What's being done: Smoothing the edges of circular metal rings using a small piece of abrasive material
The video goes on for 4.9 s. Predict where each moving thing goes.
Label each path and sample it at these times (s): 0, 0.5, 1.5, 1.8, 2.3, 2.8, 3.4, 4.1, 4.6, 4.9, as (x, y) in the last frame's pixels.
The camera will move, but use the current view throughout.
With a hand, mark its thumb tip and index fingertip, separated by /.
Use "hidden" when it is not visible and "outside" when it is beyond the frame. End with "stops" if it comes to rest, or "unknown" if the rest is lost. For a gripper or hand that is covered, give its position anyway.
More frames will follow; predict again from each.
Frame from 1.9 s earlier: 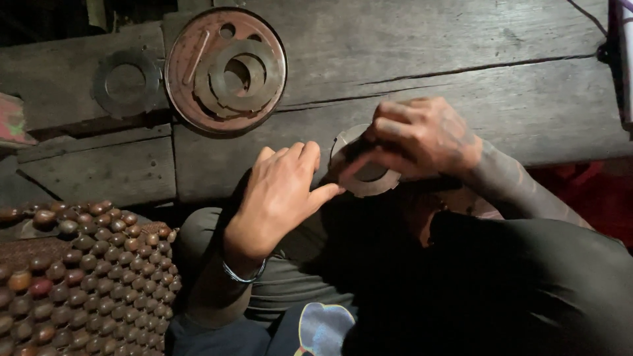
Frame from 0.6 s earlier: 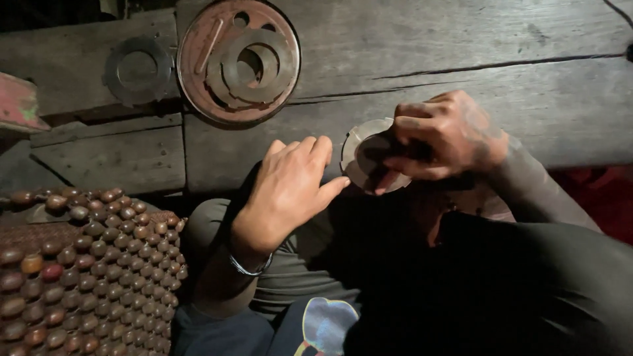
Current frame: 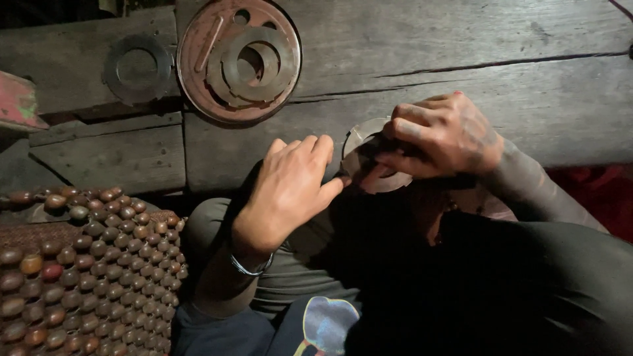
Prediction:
silver notched metal ring: (378, 155) (378, 157) (378, 154) (378, 154) (377, 154) (377, 154) (376, 152) (378, 152) (391, 114) (391, 114)
small pink abrasive stick: (375, 177) (381, 182) (385, 188) (382, 186) (380, 178) (383, 177) (386, 187) (478, 70) (559, 99) (594, 131)
left hand: (341, 183)/(325, 164) (344, 180)/(326, 160) (347, 181)/(356, 132) (348, 180)/(358, 130) (346, 181)/(356, 135) (347, 180)/(358, 132) (349, 179)/(358, 130) (374, 180)/(380, 158) (423, 265)/(410, 264) (422, 282)/(416, 281)
right hand: (383, 153)/(395, 138) (390, 157)/(399, 143) (386, 168)/(401, 152) (383, 168)/(399, 149) (384, 158)/(402, 143) (388, 156)/(404, 144) (386, 170)/(404, 154) (493, 81)/(491, 82) (575, 118)/(570, 105) (617, 149)/(615, 137)

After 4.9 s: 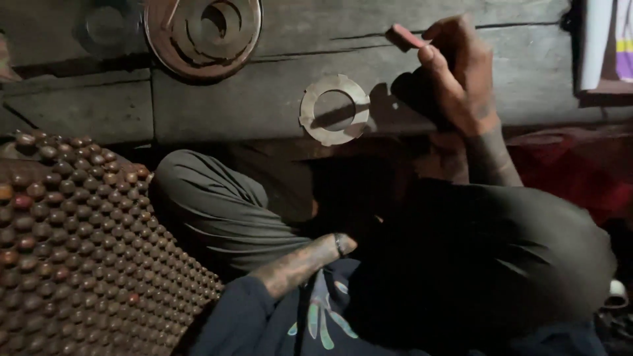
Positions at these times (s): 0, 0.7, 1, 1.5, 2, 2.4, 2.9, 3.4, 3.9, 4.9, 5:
silver notched metal ring: (334, 110) (334, 110) (334, 110) (334, 110) (334, 110) (334, 110) (334, 110) (334, 110) (334, 110) (213, 124) (213, 125)
small pink abrasive stick: (409, 38) (419, 29) (408, 41) (367, 31) (376, 28) (339, 40) (266, 91) (253, 118) (240, 120) (238, 112) (243, 123)
left hand: (364, 230)/(359, 231) (363, 213)/(363, 215) (365, 211)/(369, 211) (360, 195)/(364, 190) (353, 199)/(360, 193) (348, 206)/(346, 206) (355, 198)/(345, 196) (322, 243)/(314, 243) (230, 149)/(189, 79) (245, 155)/(211, 81) (245, 153)/(209, 78)
right hand: (426, 50)/(429, 41) (428, 44)/(433, 33) (422, 60)/(423, 45) (389, 48)/(385, 33) (391, 44)/(388, 38) (361, 56)/(353, 48) (288, 91)/(276, 77) (272, 109)/(264, 99) (251, 107)/(260, 90) (251, 104)/(258, 88) (254, 112)/(260, 98)

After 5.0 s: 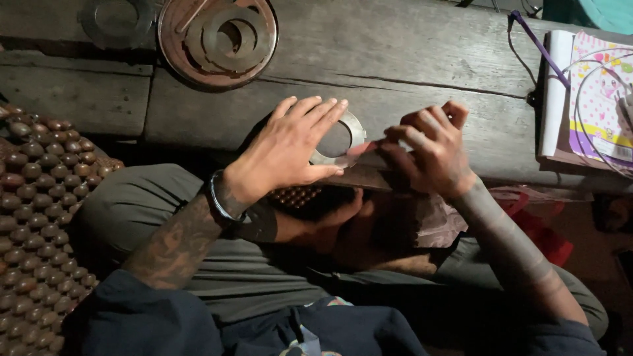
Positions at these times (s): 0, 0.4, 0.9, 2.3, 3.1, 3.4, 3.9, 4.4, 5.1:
small pink abrasive stick: (363, 148) (362, 153) (372, 129) (367, 133) (361, 148) (361, 146) (364, 145) (368, 129) (367, 147)
right hand: (380, 144)/(388, 135) (381, 149)/(388, 138) (390, 128)/(397, 120) (384, 132)/(394, 123) (382, 146)/(384, 133) (376, 141)/(383, 133) (379, 141)/(386, 132) (387, 131)/(391, 120) (383, 142)/(395, 136)

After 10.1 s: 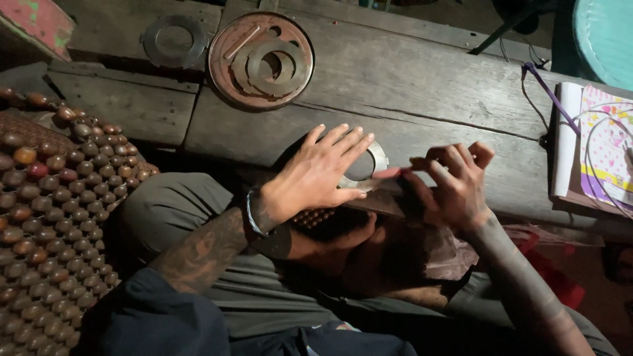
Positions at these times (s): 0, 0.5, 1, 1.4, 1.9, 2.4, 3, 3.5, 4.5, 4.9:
small pink abrasive stick: (388, 173) (389, 170) (382, 182) (385, 173) (390, 165) (387, 170) (385, 179) (392, 158) (391, 162) (385, 175)
left hand: (361, 196)/(370, 136) (362, 194)/(370, 134) (363, 197)/(370, 136) (361, 196)/(374, 137) (351, 199)/(377, 145) (348, 200)/(380, 141) (339, 194)/(372, 135) (363, 207)/(374, 132) (355, 197)/(375, 129) (354, 197)/(374, 128)
right hand: (403, 172)/(412, 163) (405, 170)/(415, 163) (399, 178)/(409, 171) (401, 171)/(410, 164) (405, 166)/(416, 158) (401, 169)/(411, 160) (402, 176)/(410, 170) (407, 162)/(415, 150) (405, 164)/(416, 155) (400, 174)/(413, 167)

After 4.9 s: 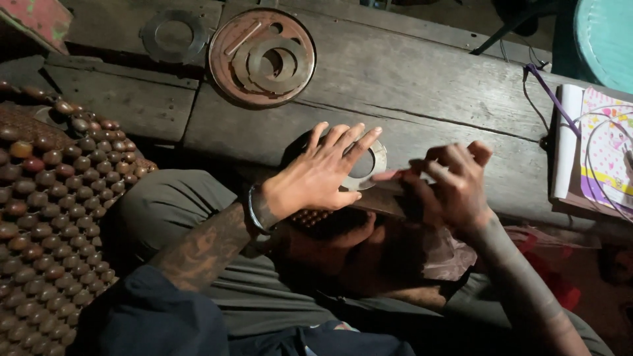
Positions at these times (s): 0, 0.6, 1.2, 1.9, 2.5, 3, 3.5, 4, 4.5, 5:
small pink abrasive stick: (388, 175) (398, 155) (396, 155) (398, 150) (395, 153) (383, 169) (377, 169) (404, 153) (373, 182) (384, 161)
left hand: (356, 196)/(378, 127) (351, 197)/(379, 129) (340, 189)/(370, 122) (329, 176)/(366, 115) (330, 168)/(366, 112) (351, 180)/(370, 120) (339, 185)/(373, 124) (341, 188)/(373, 124) (342, 184)/(374, 121) (338, 181)/(363, 110)
right hand: (403, 174)/(415, 167) (414, 159)/(420, 150) (415, 160)/(419, 154) (412, 156)/(419, 148) (408, 156)/(417, 151) (401, 172)/(408, 161) (394, 172)/(397, 160) (418, 158)/(425, 150) (394, 186)/(397, 175) (397, 165)/(401, 162)

